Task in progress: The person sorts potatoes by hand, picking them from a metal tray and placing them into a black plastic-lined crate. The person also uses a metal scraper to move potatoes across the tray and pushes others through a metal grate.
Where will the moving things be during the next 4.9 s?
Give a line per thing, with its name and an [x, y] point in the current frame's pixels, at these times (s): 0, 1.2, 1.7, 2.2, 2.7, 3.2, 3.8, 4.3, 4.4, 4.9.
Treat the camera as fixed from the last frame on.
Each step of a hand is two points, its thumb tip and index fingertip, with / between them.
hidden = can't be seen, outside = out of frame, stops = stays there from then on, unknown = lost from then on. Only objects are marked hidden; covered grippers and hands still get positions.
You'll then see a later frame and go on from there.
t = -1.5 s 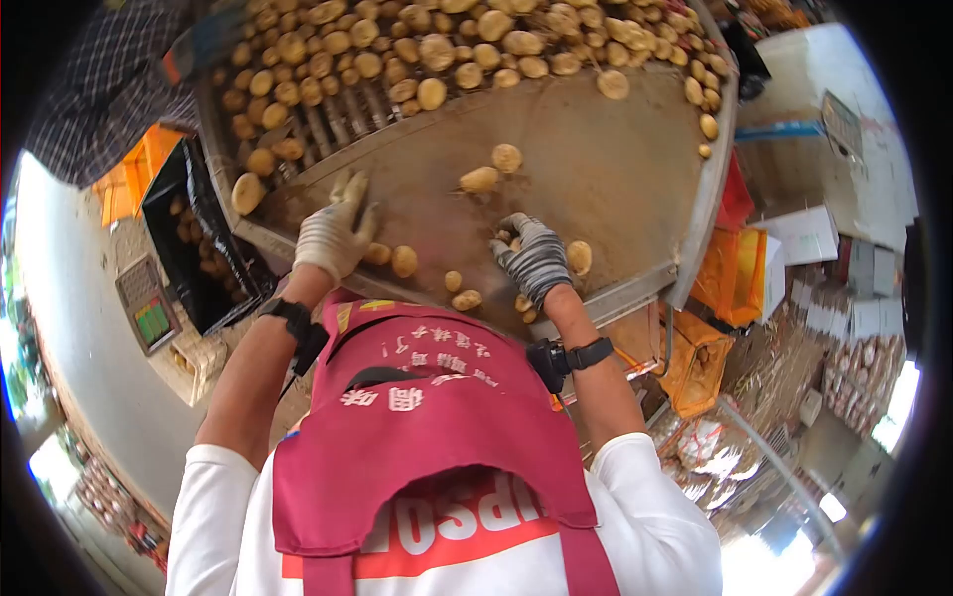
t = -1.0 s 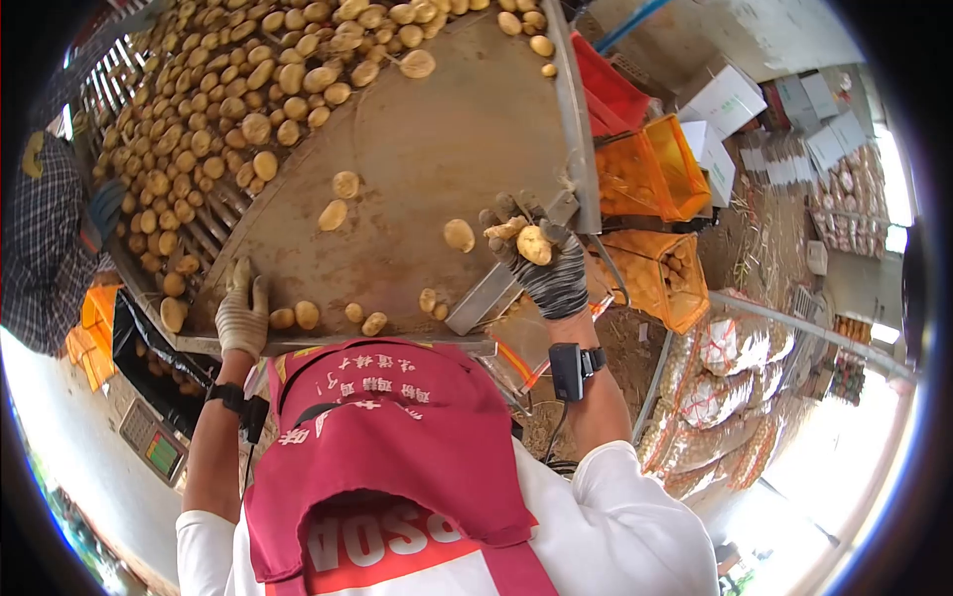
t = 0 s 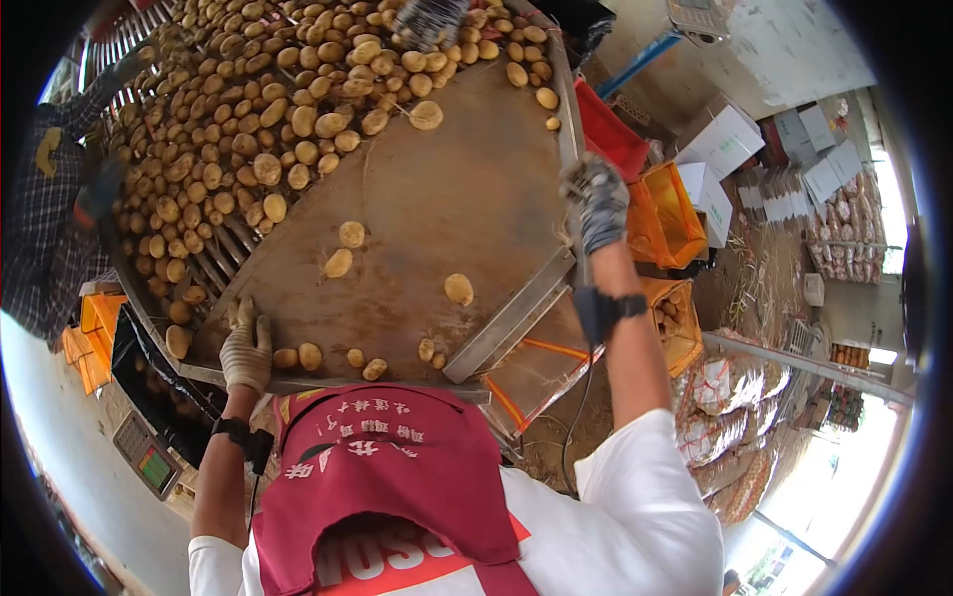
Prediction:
oval yellow potato: [338, 264] [338, 264] [377, 348] stops
round yellow potato: [351, 234] [351, 234] [389, 326] [414, 339] stops
handful of three large potatoes: hidden hidden hidden hidden [494, 267] [411, 309] [242, 324] [139, 427] [140, 428] hidden
right hand: [594, 155]/[586, 156] [372, 218]/[378, 206] [398, 331]/[381, 300] [456, 308]/[441, 286] [500, 291]/[513, 254] [453, 271]/[403, 276] [235, 290]/[229, 306] [131, 414]/[139, 406] [141, 408]/[146, 400] [401, 213]/[410, 186]

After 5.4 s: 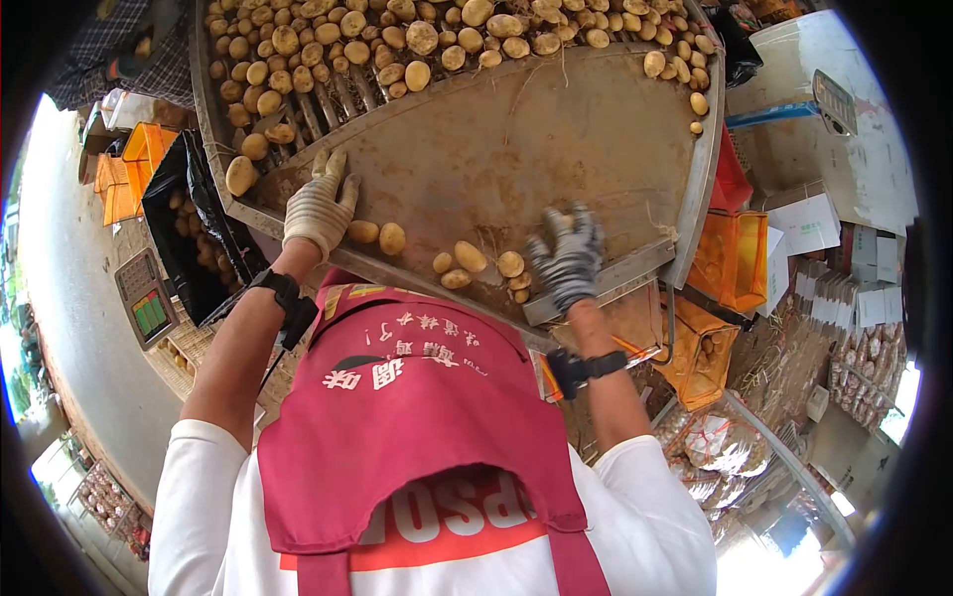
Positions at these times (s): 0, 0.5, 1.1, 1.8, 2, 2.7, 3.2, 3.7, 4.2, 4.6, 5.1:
round yellow potato: [511, 264] [486, 268] [480, 268] [480, 268] [480, 268] hidden hidden hidden hidden hidden hidden
batch of loose potatoes: hidden hidden [483, 2] [401, 9] [414, 40] [508, 163] [526, 199] [493, 182] [493, 182] [493, 182] hidden
batch of loose potatoes: hidden hidden hidden hidden hidden hidden [565, 10] [565, 10] outside [517, 31] [543, 151]
right hand: [534, 240]/[552, 215] [496, 272]/[490, 252] [440, 93]/[441, 67] outside [387, 10]/outside [530, 165]/[548, 122] [575, 208]/[605, 185] [460, 74]/[471, 27] outside [486, 6]/outside [513, 157]/[520, 111]

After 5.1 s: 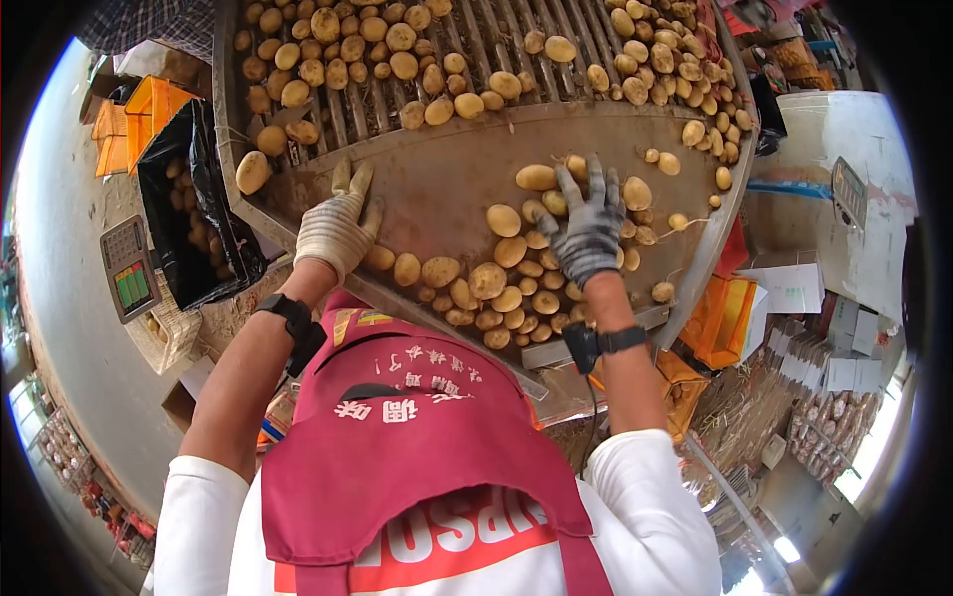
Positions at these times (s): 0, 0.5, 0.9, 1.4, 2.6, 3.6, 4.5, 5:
batch of loose potatoes: [573, 209] [577, 228] [574, 216] [580, 204] [596, 220] stops
handful of large yellow potatoes: hidden hidden hidden hidden [617, 201] hidden hidden [549, 258]
right hand: [544, 210]/[562, 165] [572, 291]/[608, 266] [545, 246]/[580, 205] [553, 202]/[583, 172] [636, 212]/[615, 178] [464, 238]/[445, 208] [402, 238]/[413, 204] [574, 237]/[530, 216]

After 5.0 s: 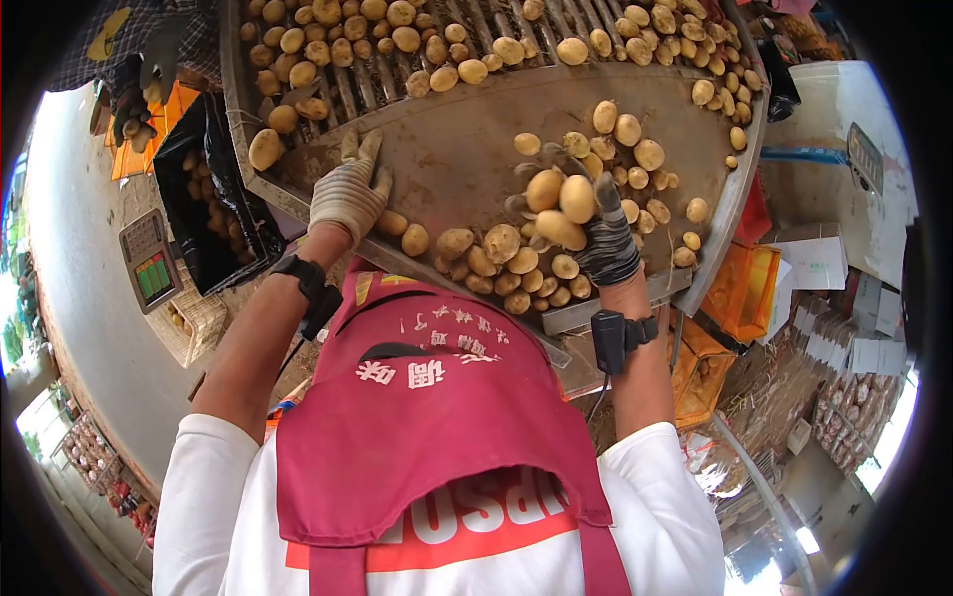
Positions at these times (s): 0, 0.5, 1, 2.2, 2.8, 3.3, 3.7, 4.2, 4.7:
handful of large yellow potatoes: [558, 204] [534, 201] [548, 231] [520, 369] [474, 295] [216, 207] [163, 226] hidden hidden
large rough-skinned potato: [502, 243] [489, 238] [523, 212] [554, 341] [471, 244] [190, 210] [168, 250] [185, 221] [145, 224]
left hand: [385, 170]/[374, 133] [386, 170]/[375, 134] [385, 172]/[374, 135] [457, 265]/[500, 228] [352, 182]/[396, 160] [174, 188]/[201, 196] [153, 246]/[176, 221] [161, 215]/[181, 188] [118, 242]/[124, 227]
right hand: [581, 179]/[537, 165] [505, 243]/[498, 217] [525, 234]/[526, 200] [571, 362]/[546, 336] [480, 263]/[487, 234] [197, 178]/[205, 189] [146, 199]/[165, 199] [166, 204]/[178, 209] [129, 210]/[139, 214]

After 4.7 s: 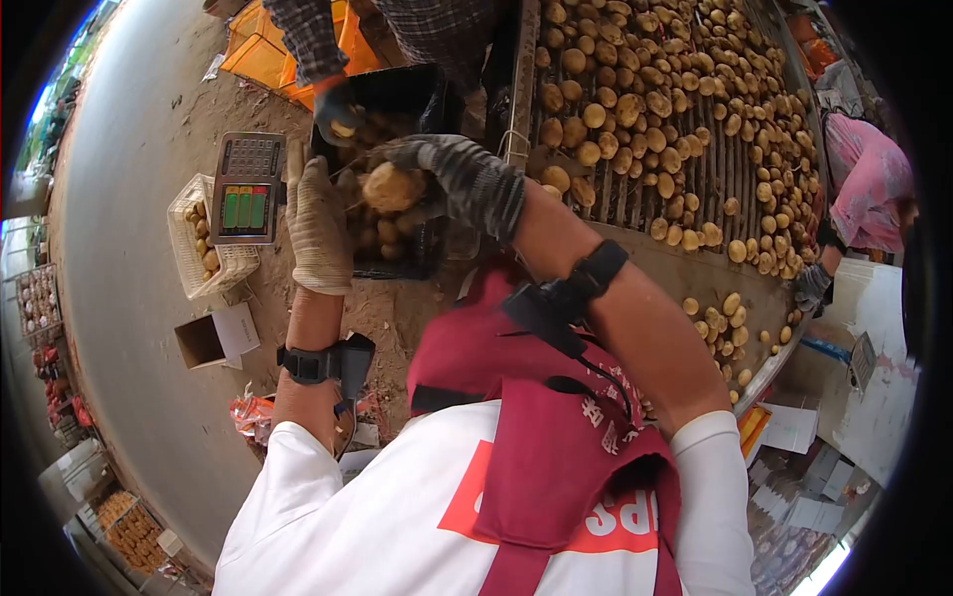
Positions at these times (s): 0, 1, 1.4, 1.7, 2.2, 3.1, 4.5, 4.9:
large rough-skinned potato: [392, 186] [699, 434] [689, 445] [692, 438] hidden hidden hidden hidden
pair of large yellow potatoes: hidden hidden [739, 327] [739, 327] [739, 327] [745, 305] [592, 347] [592, 351]
handful of yellow potatoes: hidden hidden hidden hidden hidden hidden [746, 399] [718, 406]
left hand: [308, 169]/[306, 149] [614, 307]/[652, 283] [617, 344]/[635, 311] [617, 292]/[633, 265] [619, 285]/[633, 259] [622, 288]/[632, 257] [620, 307]/[625, 315] [620, 312]/[625, 319]
right hand: [388, 156]/[377, 164] [687, 440]/[737, 410] [700, 452]/[708, 431] [705, 442]/[697, 429] [781, 442]/[773, 435] [743, 307]/[750, 298] [745, 412]/[752, 385] [712, 409]/[720, 391]

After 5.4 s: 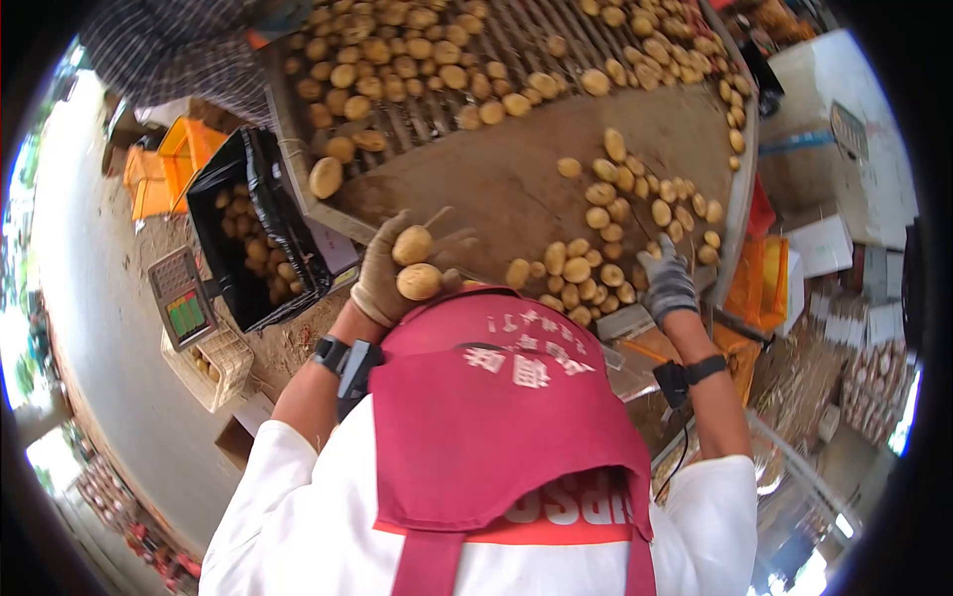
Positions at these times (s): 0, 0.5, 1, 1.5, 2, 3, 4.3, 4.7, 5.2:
pair of large yellow potatoes: [415, 264] [281, 302] [237, 319] hidden hidden hidden hidden hidden hidden
handful of yellow potatoes: [654, 252] [358, 235] [233, 285] hidden hidden hidden hidden hidden hidden
handful of small potatoes: hidden hidden hidden hidden hidden [702, 245] [782, 188] hidden hidden
left hand: [402, 213]/[448, 211] [256, 266]/[285, 253] [214, 295]/[231, 280] [228, 274]/[248, 273] [410, 213]/[418, 174] [412, 193]/[403, 155] stops
right hand: [642, 286]/[645, 251] [349, 251]/[353, 209] [218, 300]/[227, 269] [268, 220]/[275, 187] [560, 248]/[573, 211] [691, 239]/[700, 242] [789, 174]/[777, 173] [707, 181]/[722, 167] [596, 282]/[606, 242]

